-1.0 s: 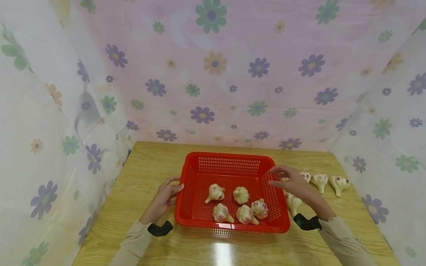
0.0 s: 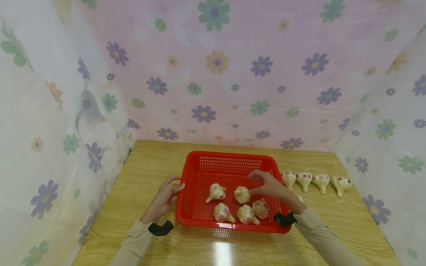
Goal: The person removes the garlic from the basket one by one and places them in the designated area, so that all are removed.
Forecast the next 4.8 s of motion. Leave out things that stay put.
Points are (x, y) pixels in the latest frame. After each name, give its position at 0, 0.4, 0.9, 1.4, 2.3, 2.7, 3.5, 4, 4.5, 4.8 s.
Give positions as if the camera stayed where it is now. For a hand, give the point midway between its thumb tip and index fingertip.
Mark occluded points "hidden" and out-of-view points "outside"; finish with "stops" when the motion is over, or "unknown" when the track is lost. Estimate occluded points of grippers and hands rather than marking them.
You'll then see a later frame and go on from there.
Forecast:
white garlic bulb with purple marks: (242, 194) (241, 194) (239, 195) (238, 196) (245, 187) (254, 183) (272, 181) (283, 182) (292, 186) (297, 188)
right hand: (252, 186) (245, 191) (241, 195) (240, 195) (245, 186) (253, 183) (272, 181) (282, 182) (292, 186) (297, 188)

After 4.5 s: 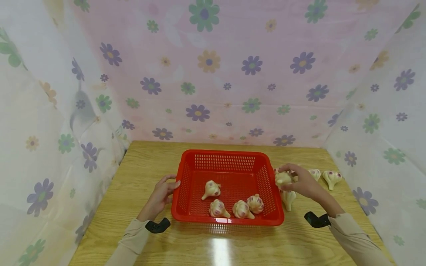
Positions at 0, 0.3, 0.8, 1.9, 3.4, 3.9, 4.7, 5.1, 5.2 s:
white garlic bulb with purple marks: (284, 180) (289, 181) (294, 183) (304, 188) (304, 195) (305, 199) stops
right hand: (284, 180) (289, 182) (295, 184) (306, 189) (310, 197) (312, 197) (308, 196) (312, 198) (314, 196)

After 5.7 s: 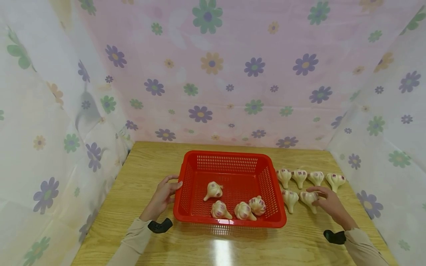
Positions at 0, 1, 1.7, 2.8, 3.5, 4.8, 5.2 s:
white garlic bulb with purple marks: (214, 191) (214, 191) (214, 191) (211, 190) (200, 192) (195, 203) (197, 198)
right hand: (314, 197) (294, 176) (258, 174) (217, 188) (204, 190) (197, 200) (198, 196)

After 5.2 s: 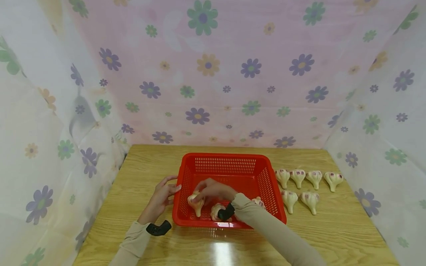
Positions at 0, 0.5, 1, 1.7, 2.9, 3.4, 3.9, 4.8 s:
white garlic bulb with purple marks: (196, 202) (207, 192) (215, 190) (231, 188) (258, 182) (269, 181) (281, 183) (301, 189)
right hand: (197, 199) (209, 188) (218, 187) (234, 184) (264, 178) (275, 176) (288, 176) (309, 181)

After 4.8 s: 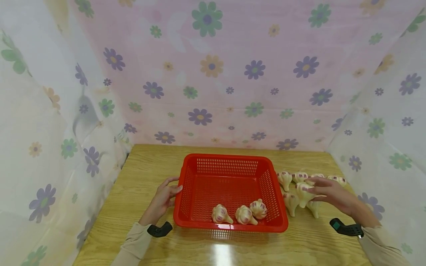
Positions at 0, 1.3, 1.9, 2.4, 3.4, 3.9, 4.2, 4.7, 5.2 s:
white garlic bulb with purple marks: (304, 192) (327, 198) (332, 203) stops
right hand: (312, 184) (337, 189) (339, 197) (338, 199) (335, 194) (334, 187) (319, 182) (290, 179) (266, 186)

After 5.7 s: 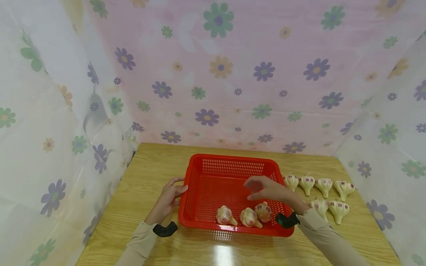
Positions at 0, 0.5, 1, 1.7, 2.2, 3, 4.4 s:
white garlic bulb with purple marks: (225, 216) (225, 216) (223, 216) (221, 216) (221, 215) (224, 211) (251, 197)
right hand: (250, 194) (236, 201) (225, 212) (223, 216) (223, 215) (226, 211) (255, 197)

